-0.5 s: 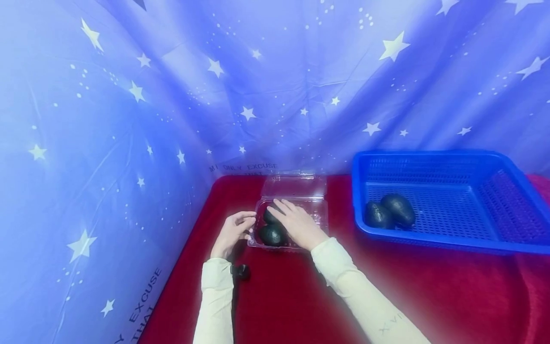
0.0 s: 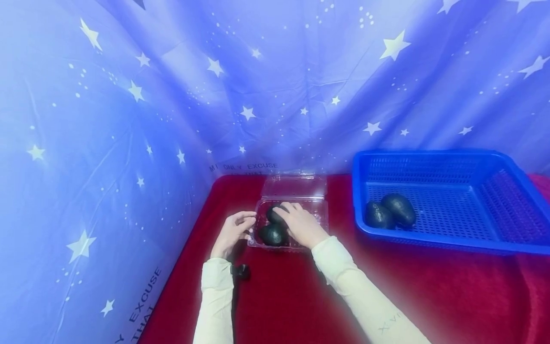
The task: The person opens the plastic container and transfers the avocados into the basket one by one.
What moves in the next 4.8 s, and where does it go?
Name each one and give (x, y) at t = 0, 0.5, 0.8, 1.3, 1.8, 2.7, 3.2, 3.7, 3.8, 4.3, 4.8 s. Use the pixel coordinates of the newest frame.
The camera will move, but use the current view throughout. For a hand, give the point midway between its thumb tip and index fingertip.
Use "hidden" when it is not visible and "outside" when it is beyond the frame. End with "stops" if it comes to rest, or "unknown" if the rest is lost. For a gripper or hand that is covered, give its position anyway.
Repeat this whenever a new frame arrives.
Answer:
dark green avocado: (277, 215) (279, 215) (280, 215) (285, 218) (292, 215) (315, 202) (329, 197) (348, 188) (355, 187) (379, 185) (381, 188)
right hand: (286, 221) (287, 216) (287, 216) (290, 220) (297, 216) (319, 202) (334, 195) (353, 186) (360, 184) (385, 182) (384, 183)

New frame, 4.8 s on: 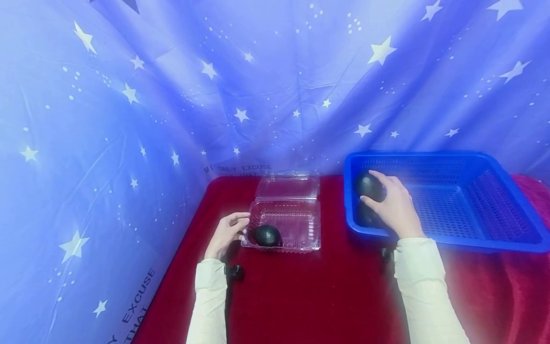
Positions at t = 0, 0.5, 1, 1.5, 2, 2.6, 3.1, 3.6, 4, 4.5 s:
right hand: (374, 184) (373, 186) (374, 190) (371, 195) (370, 195) (337, 192) (317, 200) (295, 213) (282, 226) (272, 231)

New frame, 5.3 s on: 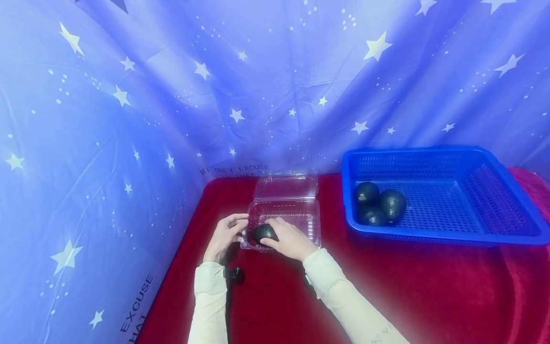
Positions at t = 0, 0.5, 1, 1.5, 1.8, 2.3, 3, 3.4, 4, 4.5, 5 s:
dark green avocado: (265, 234) (266, 232) (275, 220) (288, 210) (297, 206) (311, 202) (333, 196) (342, 194) (360, 192) (366, 193) (369, 193)
right hand: (269, 233) (271, 231) (281, 219) (295, 209) (305, 204) (319, 199) (340, 192) (351, 190) (370, 188) (377, 189) (378, 188)

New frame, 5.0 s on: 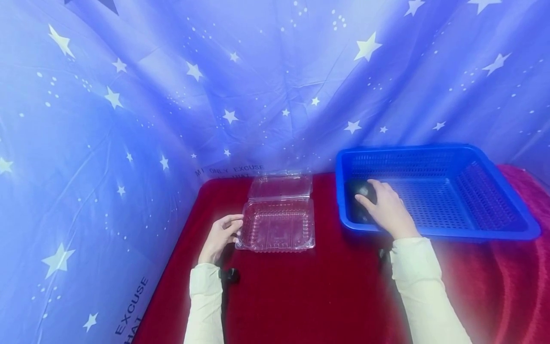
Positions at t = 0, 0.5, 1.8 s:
dark green avocado: (362, 192) (361, 188) (361, 180)
right hand: (371, 187) (370, 186) (382, 185)

